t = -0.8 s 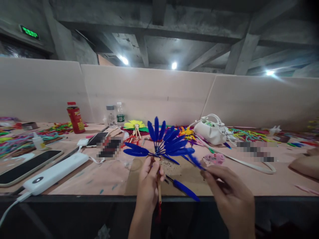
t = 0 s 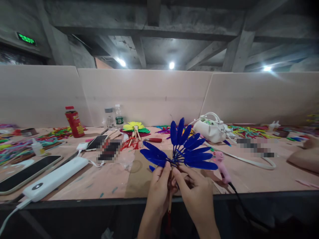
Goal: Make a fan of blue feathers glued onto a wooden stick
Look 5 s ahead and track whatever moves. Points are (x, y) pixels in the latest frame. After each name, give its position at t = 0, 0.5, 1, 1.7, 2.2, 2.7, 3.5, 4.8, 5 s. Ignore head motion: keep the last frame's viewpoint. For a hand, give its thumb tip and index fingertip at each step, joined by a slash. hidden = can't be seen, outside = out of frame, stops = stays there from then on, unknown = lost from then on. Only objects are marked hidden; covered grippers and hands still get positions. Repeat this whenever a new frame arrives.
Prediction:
blue feather fan on a wooden stick: (177, 155) (182, 157) (179, 156) (185, 157) (185, 156) (185, 157) (184, 156) (183, 165) (183, 165)
curved blue feather: hidden hidden hidden hidden hidden hidden (137, 162) (161, 169) (161, 169)
left hand: (172, 162)/(171, 171) (173, 163)/(177, 168) (167, 161)/(170, 167) (149, 159)/(152, 162) (162, 165)/(166, 171) (148, 160)/(153, 166) (136, 160)/(135, 165) (158, 166)/(158, 170) (159, 167)/(160, 169)
right hand: (175, 169)/(174, 168) (179, 166)/(177, 167) (176, 167)/(173, 165) (182, 166)/(179, 169) (182, 166)/(179, 169) (182, 166)/(180, 171) (182, 166)/(180, 172) (180, 171)/(180, 180) (180, 171)/(181, 181)

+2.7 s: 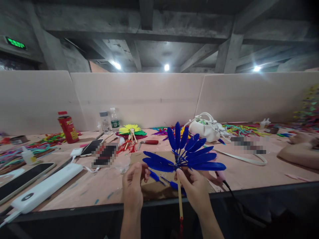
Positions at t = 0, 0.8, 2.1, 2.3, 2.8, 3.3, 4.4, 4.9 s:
blue feather fan on a wooden stick: (180, 158) (179, 158) (178, 166) (178, 166) (181, 165) (183, 162) (173, 162) (175, 162)
curved blue feather: hidden (133, 166) (156, 171) (156, 171) hidden hidden hidden (132, 170)
left hand: (144, 163)/(148, 169) (131, 164)/(130, 169) (153, 168)/(154, 173) (154, 169)/(156, 171) (140, 165)/(148, 170) (170, 175)/(169, 170) (166, 166)/(166, 168) (141, 165)/(138, 166)
right hand: (177, 167)/(175, 173) (177, 168)/(176, 173) (175, 173)/(176, 181) (175, 173)/(177, 183) (176, 171)/(179, 184) (177, 167)/(177, 179) (169, 171)/(168, 178) (170, 173)/(170, 173)

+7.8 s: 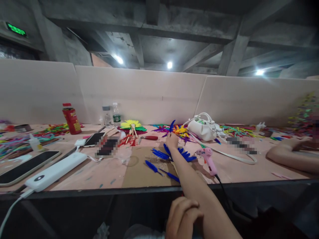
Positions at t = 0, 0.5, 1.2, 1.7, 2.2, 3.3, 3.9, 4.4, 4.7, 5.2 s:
curved blue feather: (172, 127) (171, 127) (151, 122) (151, 173) (164, 171) (172, 178) (168, 176) stops
right hand: (165, 134)/(168, 132) (165, 134)/(168, 132) (156, 131)/(157, 134) (166, 164)/(159, 164) (194, 166)/(192, 163) (180, 172)/(176, 173) (178, 169)/(173, 169) (175, 170)/(172, 170) (174, 172)/(172, 173) (177, 169)/(173, 171)

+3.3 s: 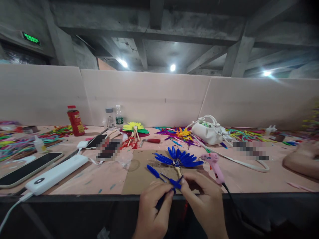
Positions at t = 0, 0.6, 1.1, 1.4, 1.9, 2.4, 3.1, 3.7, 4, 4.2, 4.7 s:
pink hot glue gun: (214, 165) (214, 165) (214, 165) (214, 165) (214, 165) (214, 165) (214, 165) (213, 166) (223, 162) (214, 172) (194, 176)
curved blue feather: (174, 186) (171, 184) (167, 185) (170, 186) (169, 184) (143, 182) (159, 177) (165, 173) (164, 172) (161, 172) (161, 171)
left hand: (173, 191)/(180, 193) (169, 190)/(176, 195) (161, 193)/(165, 190) (164, 192)/(172, 199) (163, 191)/(171, 200) (142, 184)/(143, 196) (161, 176)/(162, 180) (166, 174)/(169, 174) (165, 172)/(168, 177) (163, 171)/(166, 178) (164, 171)/(165, 180)
right hand: (184, 180)/(179, 181) (181, 176)/(176, 176) (179, 178)/(175, 177) (177, 179)/(175, 180) (180, 177)/(176, 178) (187, 169)/(185, 173) (183, 166)/(183, 171) (209, 170)/(212, 176) (213, 170)/(217, 169) (199, 174)/(199, 175) (192, 183)/(190, 190)

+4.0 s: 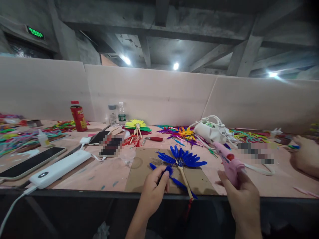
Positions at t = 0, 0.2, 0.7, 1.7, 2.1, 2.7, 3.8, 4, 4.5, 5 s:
pink hot glue gun: (229, 163) (221, 173) (201, 176) (199, 176) (199, 176) (201, 175) (201, 175) (201, 174) (224, 165) (222, 167)
left hand: (169, 171)/(171, 176) (167, 169)/(169, 177) (168, 170)/(168, 179) (168, 170)/(169, 179) (168, 170)/(170, 179) (168, 171)/(169, 179) (168, 172)/(170, 181) (168, 172)/(170, 180) (169, 174)/(173, 172) (169, 175)/(174, 183)
right hand: (218, 170)/(222, 169) (203, 175)/(203, 175) (197, 183)/(194, 190) (194, 183)/(194, 191) (194, 183)/(195, 191) (194, 182)/(195, 192) (195, 181)/(197, 190) (195, 181)/(197, 191) (218, 169)/(209, 168) (218, 170)/(221, 172)

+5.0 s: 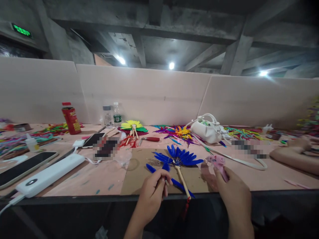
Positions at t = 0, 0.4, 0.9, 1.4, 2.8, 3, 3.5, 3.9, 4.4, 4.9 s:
blue feather fan on a wooden stick: (177, 161) (177, 161) (178, 160) (177, 145) (183, 177) (182, 177) (180, 177) (179, 177) (177, 176) (175, 175)
curved blue feather: (165, 169) (165, 178) (193, 172) (248, 184) (188, 159) (187, 159) (181, 157) (178, 155) (176, 157) (175, 155)
left hand: (166, 176)/(171, 183) (169, 177)/(173, 169) (172, 160)/(176, 164) (173, 158)/(175, 162) (176, 181)/(177, 187) (174, 182)/(176, 184) (174, 181)/(175, 183) (173, 180)/(174, 182) (173, 178)/(173, 190) (171, 179)/(174, 186)
right hand: (215, 168)/(217, 170) (205, 171)/(204, 163) (199, 172)/(193, 171) (237, 181)/(238, 178) (183, 165)/(181, 161) (182, 165)/(180, 162) (178, 163)/(175, 160) (178, 166)/(176, 158) (176, 169)/(170, 149) (174, 168)/(173, 148)

